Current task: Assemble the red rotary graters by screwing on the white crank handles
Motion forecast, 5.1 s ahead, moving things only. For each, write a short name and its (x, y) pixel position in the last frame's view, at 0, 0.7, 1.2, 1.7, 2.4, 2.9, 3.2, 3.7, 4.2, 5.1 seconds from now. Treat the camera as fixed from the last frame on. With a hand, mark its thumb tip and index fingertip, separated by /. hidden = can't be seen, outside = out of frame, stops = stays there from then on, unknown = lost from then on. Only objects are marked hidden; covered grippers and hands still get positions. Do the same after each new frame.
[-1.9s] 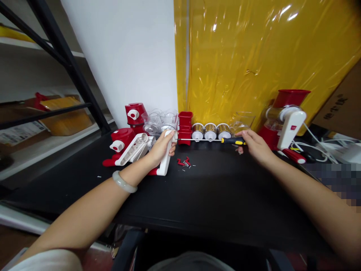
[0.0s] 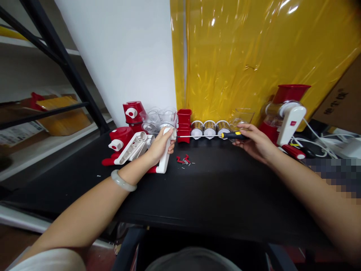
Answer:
right hand: (238, 131)/(238, 127) (237, 135)/(239, 127) (241, 133)/(242, 128) (239, 129)/(240, 129) (244, 125)/(248, 129) (242, 125)/(247, 129) (244, 124)/(248, 128) (243, 125)/(248, 128) (243, 128)/(247, 127) (245, 123)/(243, 131)

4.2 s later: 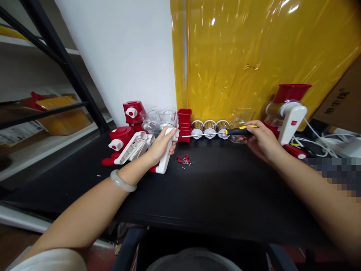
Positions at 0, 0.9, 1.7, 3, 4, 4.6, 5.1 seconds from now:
black and yellow screwdriver: (224, 132) (223, 134) (223, 133) (227, 134) (225, 139) (231, 124) (226, 129)
white crank handle with red grip: (165, 152) (165, 152) (165, 152) (166, 152) (175, 151) (159, 146) (159, 149)
left hand: (177, 129)/(175, 134) (177, 129)/(174, 133) (177, 128)/(174, 133) (184, 145)/(179, 134) (180, 154)/(186, 144) (161, 113)/(169, 132) (163, 118)/(172, 131)
right hand: (244, 127)/(248, 126) (246, 123)/(243, 130) (243, 126)/(243, 126) (249, 126)/(251, 126) (244, 125)/(246, 130) (261, 116)/(258, 122) (260, 118)/(255, 123)

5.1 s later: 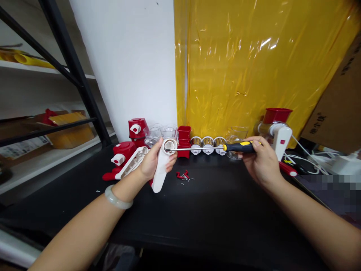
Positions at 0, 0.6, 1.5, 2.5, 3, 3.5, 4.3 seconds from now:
black and yellow screwdriver: (222, 148) (224, 148) (224, 153) (223, 151) (227, 156) (225, 155) (220, 152)
white crank handle with red grip: (162, 165) (165, 161) (163, 155) (165, 155) (163, 157) (160, 160) (157, 156)
left hand: (167, 137)/(174, 148) (165, 141)/(173, 143) (155, 162)/(161, 142) (158, 154)/(166, 141) unknown
right hand: (251, 139)/(248, 142) (257, 142)/(254, 142) (260, 140)/(251, 145) (256, 146)/(255, 143) (252, 142)/(248, 148) (245, 143)/(242, 151) (240, 152)/(240, 147)

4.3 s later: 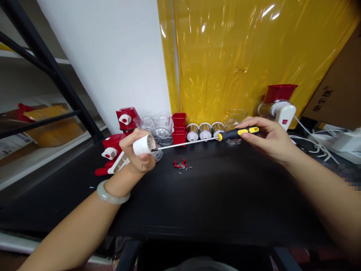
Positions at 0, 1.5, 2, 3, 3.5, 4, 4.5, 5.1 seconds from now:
white crank handle with red grip: (144, 147) (146, 146) (146, 147) (158, 149) (162, 150) (160, 154) stops
right hand: (238, 135)/(238, 130) (246, 133)/(244, 117) (253, 121)/(243, 129) (243, 118)/(233, 134) (233, 126)/(233, 137) (233, 131)/(231, 134) (233, 135)/(231, 131) (236, 126)/(232, 133)

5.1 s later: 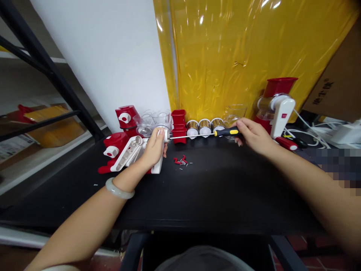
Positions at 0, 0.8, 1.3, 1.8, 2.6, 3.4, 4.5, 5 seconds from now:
black and yellow screwdriver: (213, 133) (210, 132) (215, 133) (223, 137) (217, 130) (218, 132) (217, 135) (218, 130)
white crank handle with red grip: (160, 151) (158, 150) (160, 150) (149, 144) (142, 143) (142, 146) (145, 149) (143, 147)
left hand: (164, 129)/(166, 135) (162, 127)/(164, 134) (164, 129)/(167, 134) (134, 150)/(141, 132) (133, 138)/(141, 127) (147, 158)/(142, 136) (152, 160)/(143, 140) (150, 157)/(141, 137)
right hand: (235, 121)/(231, 128) (231, 131)/(229, 125) (241, 118)/(237, 124) (264, 121)/(257, 119) (248, 124)/(249, 112) (248, 117)/(239, 120) (246, 117)/(236, 126) (246, 127)/(246, 112)

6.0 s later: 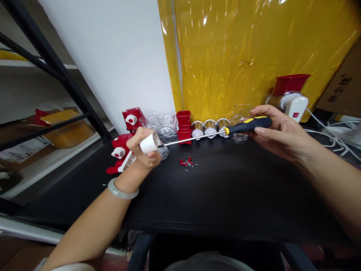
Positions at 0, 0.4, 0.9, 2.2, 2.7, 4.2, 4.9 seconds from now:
right hand: (253, 129)/(253, 114) (254, 120)/(248, 121) (257, 128)/(257, 114) (260, 123)/(257, 111) (263, 114)/(249, 121) (260, 116)/(251, 119) (256, 116)/(249, 119)

